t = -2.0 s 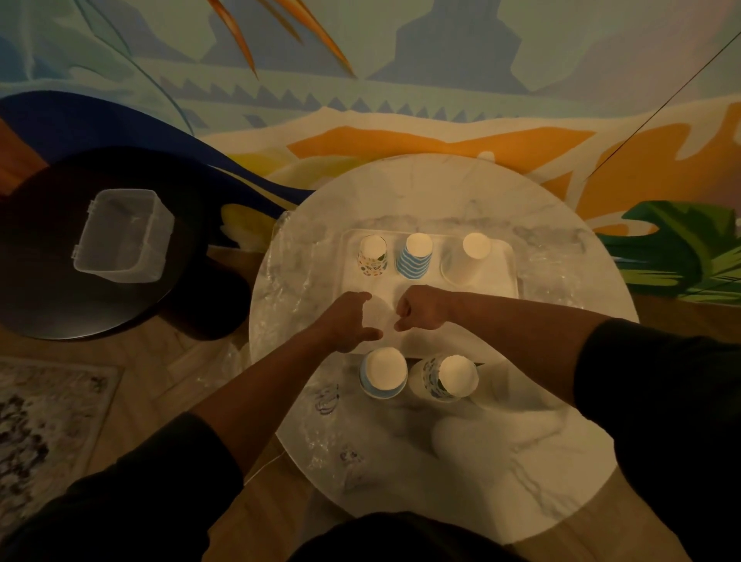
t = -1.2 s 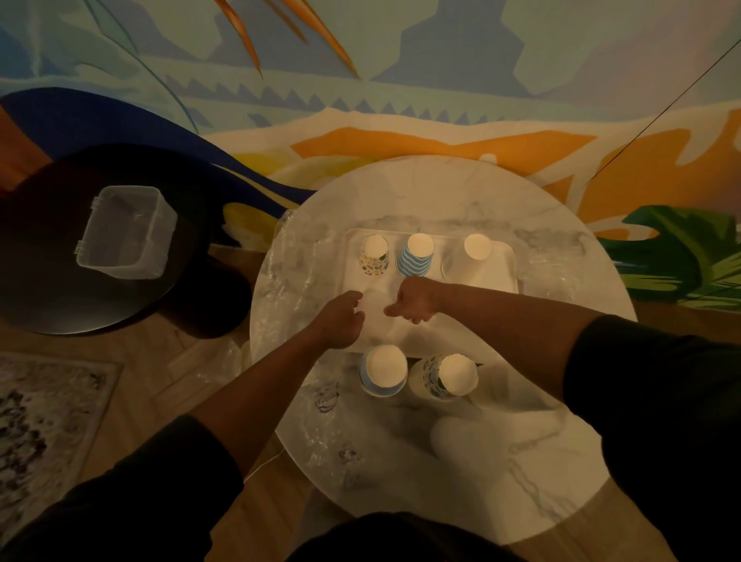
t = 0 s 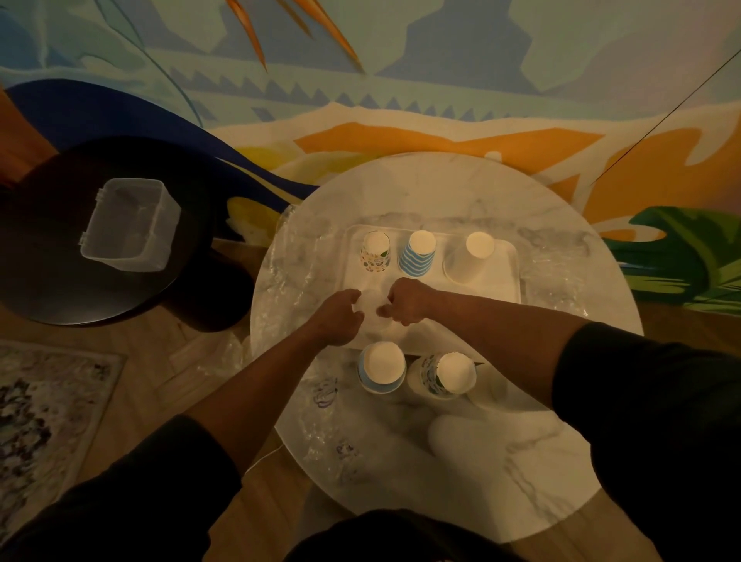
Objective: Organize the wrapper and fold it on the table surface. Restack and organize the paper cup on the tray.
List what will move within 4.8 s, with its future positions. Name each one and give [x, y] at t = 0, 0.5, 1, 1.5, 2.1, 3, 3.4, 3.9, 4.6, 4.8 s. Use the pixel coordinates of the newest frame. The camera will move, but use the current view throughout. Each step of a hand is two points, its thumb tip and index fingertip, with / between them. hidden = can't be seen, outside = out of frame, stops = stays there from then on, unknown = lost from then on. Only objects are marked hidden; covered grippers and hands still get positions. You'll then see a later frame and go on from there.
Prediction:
floral paper cup: [450, 373] [450, 373] [450, 373] [450, 373] [446, 375] [441, 369] [447, 364] [468, 346] [449, 284] [426, 254]
left hand: [357, 314]/[354, 296] [353, 284]/[347, 263] [376, 329]/[378, 284] [400, 396]/[390, 330] [395, 386]/[390, 333] [390, 379]/[387, 339] [391, 378]/[386, 336] [398, 373]/[395, 327] [439, 328]/[423, 254] [409, 290]/[401, 233]
right hand: [378, 312]/[400, 323] [403, 285]/[433, 283] [500, 345]/[480, 307] [453, 394]/[441, 339] [446, 399]/[434, 342] [435, 408]/[434, 343] [439, 397]/[439, 336] [457, 379]/[461, 326] [444, 295]/[458, 247] [425, 256]/[434, 215]

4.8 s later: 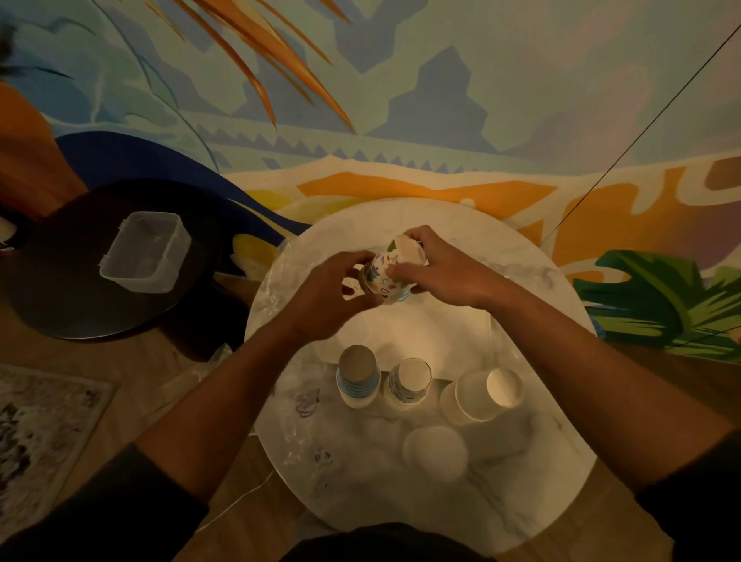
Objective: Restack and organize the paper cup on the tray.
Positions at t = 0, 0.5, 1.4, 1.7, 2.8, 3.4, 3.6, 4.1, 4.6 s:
stack of blue striped paper cups: [358, 374] [358, 374] [358, 374] [358, 374] [358, 374] [347, 377] [345, 378] [338, 368] [338, 368]
floral paper cup: [393, 269] [359, 241] [360, 268] stops
left hand: [378, 298]/[373, 252] [359, 268]/[350, 235] [348, 260]/[353, 258] [347, 268]/[346, 257] [383, 359]/[381, 323] [352, 380]/[365, 346] [353, 382]/[366, 345] [402, 413]/[392, 354] [420, 403]/[417, 375]
right hand: [389, 268]/[400, 239] [355, 244]/[362, 215] [359, 277]/[365, 251] [353, 276]/[361, 254] [404, 379]/[394, 338] [409, 393]/[396, 355] [409, 395]/[395, 352] [415, 399]/[402, 356] [419, 394]/[409, 340]

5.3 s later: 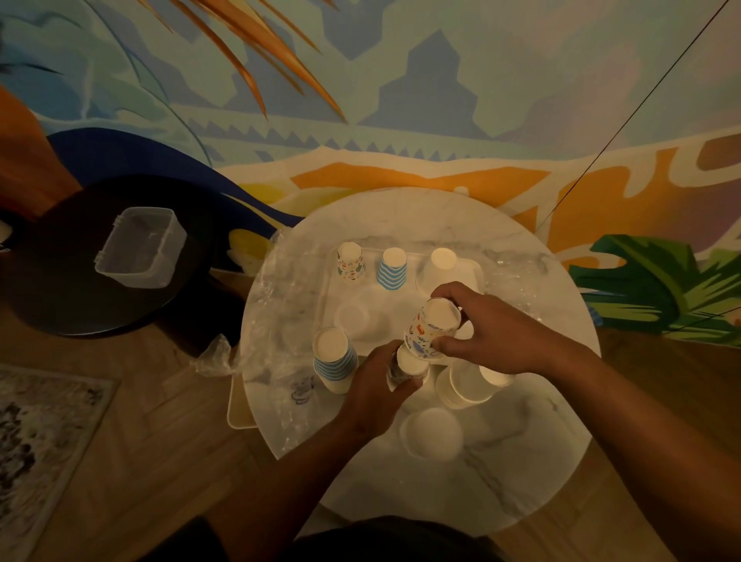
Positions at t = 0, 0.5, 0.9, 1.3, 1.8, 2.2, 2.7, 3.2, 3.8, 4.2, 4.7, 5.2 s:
floral paper cup: [433, 327] [476, 263] [394, 228] [350, 244] hidden hidden hidden hidden hidden hidden hidden hidden
floral paper cup: [408, 364] [405, 324] [319, 225] [306, 203] [340, 236] [350, 253] [352, 260] [352, 260] [352, 260] [352, 260] hidden hidden
floral paper cup: hidden [409, 368] [409, 368] [409, 368] [409, 368] [409, 368] [409, 368] [409, 362] [438, 321] [470, 296] [427, 247] [356, 240]
floral paper cup: hidden hidden hidden hidden hidden hidden hidden hidden [409, 364] [413, 359] [362, 258] [309, 196]
left hand: [421, 379]/[418, 347] [413, 345]/[394, 295] [325, 234]/[307, 200] [313, 212]/[297, 184] [345, 247]/[336, 219] [354, 266]/[348, 241] [356, 256]/[353, 228] [386, 377]/[383, 341] [427, 379]/[408, 341] [430, 373]/[418, 330] [370, 268]/[353, 221] [315, 199]/[296, 169]
right hand: [433, 344]/[430, 301] [477, 271]/[484, 228] [394, 238]/[401, 205] [348, 251]/[352, 225] [367, 264]/[366, 228] [383, 265]/[382, 234] [403, 348]/[392, 307] [416, 378]/[402, 338] [453, 334]/[437, 293] [484, 310]/[477, 260] [435, 256]/[436, 212] [356, 244]/[363, 212]

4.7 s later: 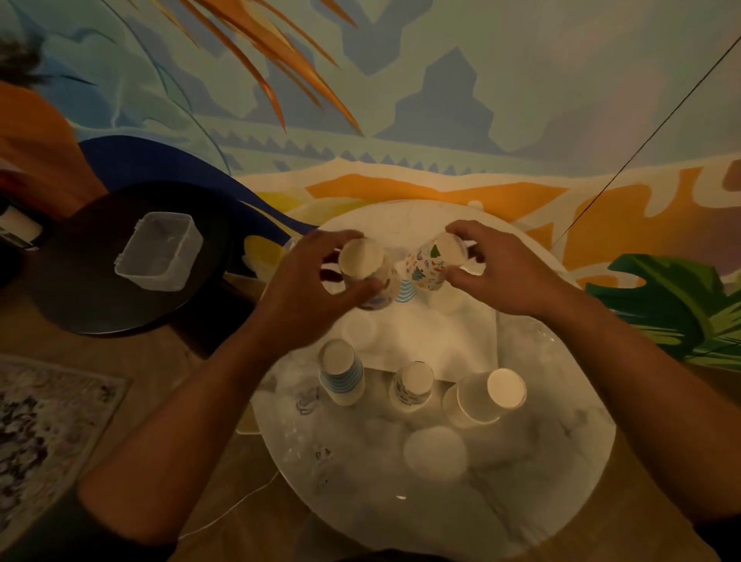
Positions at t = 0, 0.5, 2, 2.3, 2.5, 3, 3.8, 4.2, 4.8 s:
floral paper cup: [437, 262] [366, 251] hidden hidden hidden hidden hidden hidden hidden
floral paper cup: [369, 272] [321, 208] [362, 266] [362, 266] [362, 266] [362, 266] hidden hidden hidden
floral paper cup: [413, 384] [413, 384] [413, 384] [416, 380] [419, 375] [462, 337] [411, 246] [366, 253] hidden
floral paper cup: hidden hidden hidden hidden hidden [421, 378] [349, 262] [320, 224] [354, 250]
left hand: [377, 283]/[362, 235] [327, 211]/[309, 181] [380, 283]/[376, 253] [397, 355]/[397, 317] [412, 399]/[394, 344] [437, 395]/[417, 353] [367, 274]/[346, 234] [334, 229]/[304, 199] [358, 256]/[349, 226]
right hand: [445, 272]/[447, 228] [366, 256]/[374, 224] [408, 388]/[393, 341] [427, 391]/[404, 354] [433, 383]/[412, 340] [471, 350]/[459, 297] [414, 256]/[422, 213] [363, 258]/[371, 230] [381, 280]/[383, 250]

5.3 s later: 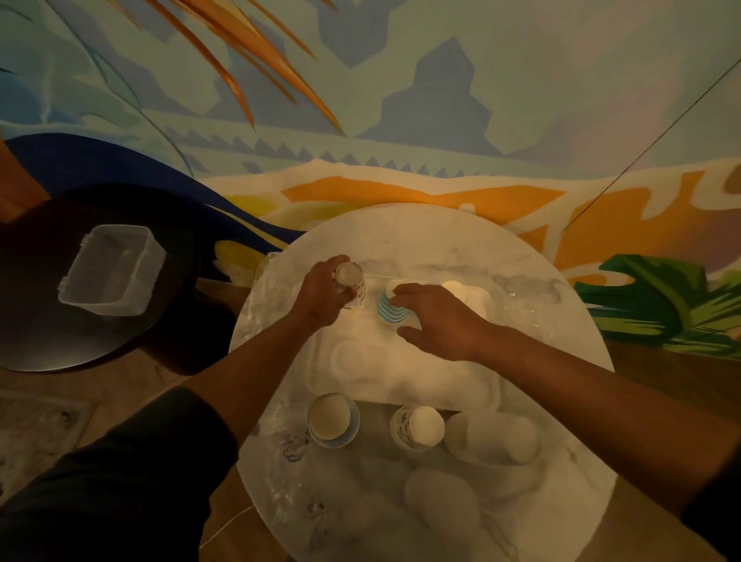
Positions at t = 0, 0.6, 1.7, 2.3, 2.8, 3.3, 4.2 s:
floral paper cup: [420, 426] [420, 426] [467, 357] [411, 252] [350, 279] hidden hidden
floral paper cup: hidden hidden [427, 424] [413, 375] [286, 245] [340, 255] [355, 281]
left hand: [353, 296]/[342, 261] [382, 351]/[369, 296] [445, 446]/[424, 397] [435, 403]/[408, 334] [303, 249]/[276, 214] [347, 265]/[327, 228] [363, 283]/[349, 247]
right hand: [400, 333]/[393, 300] [423, 458]/[404, 396] [484, 378]/[469, 313] [421, 262]/[425, 216] [351, 280]/[348, 243] [368, 295]/[371, 254] [415, 346]/[411, 311]

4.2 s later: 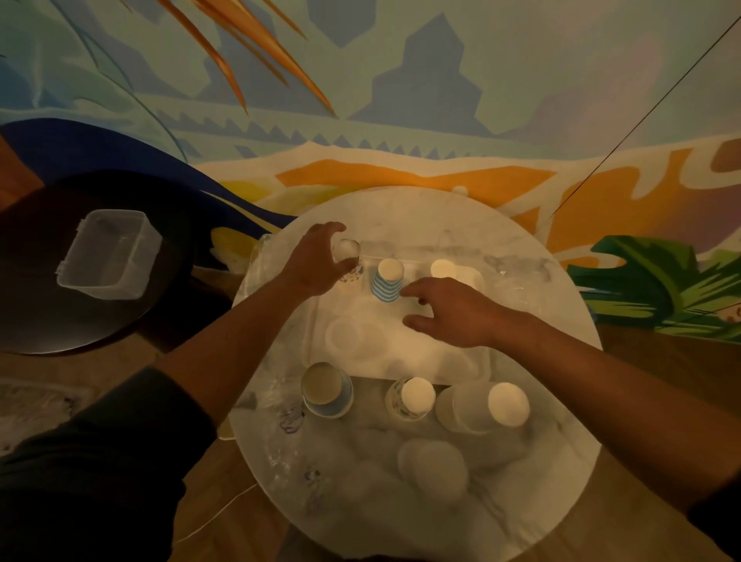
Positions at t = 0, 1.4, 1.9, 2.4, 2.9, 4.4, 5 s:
floral paper cup: [347, 260] [354, 276] [354, 276] hidden hidden hidden hidden
floral paper cup: [413, 397] [457, 350] [450, 263] [367, 224] [349, 258] hidden hidden
floral paper cup: hidden [413, 393] [425, 384] [324, 253] [314, 212] [352, 267] [352, 267]
left hand: [355, 261]/[341, 226] [431, 417]/[405, 371] [452, 408]/[430, 355] [329, 260]/[308, 220] [322, 213]/[304, 186] [400, 362]/[383, 313] [417, 429]/[390, 366]
right hand: [404, 319]/[401, 287] [465, 364]/[450, 311] [459, 272]/[465, 222] [363, 234]/[372, 195] [345, 267]/[349, 234] [419, 416]/[403, 379] [436, 397]/[412, 352]

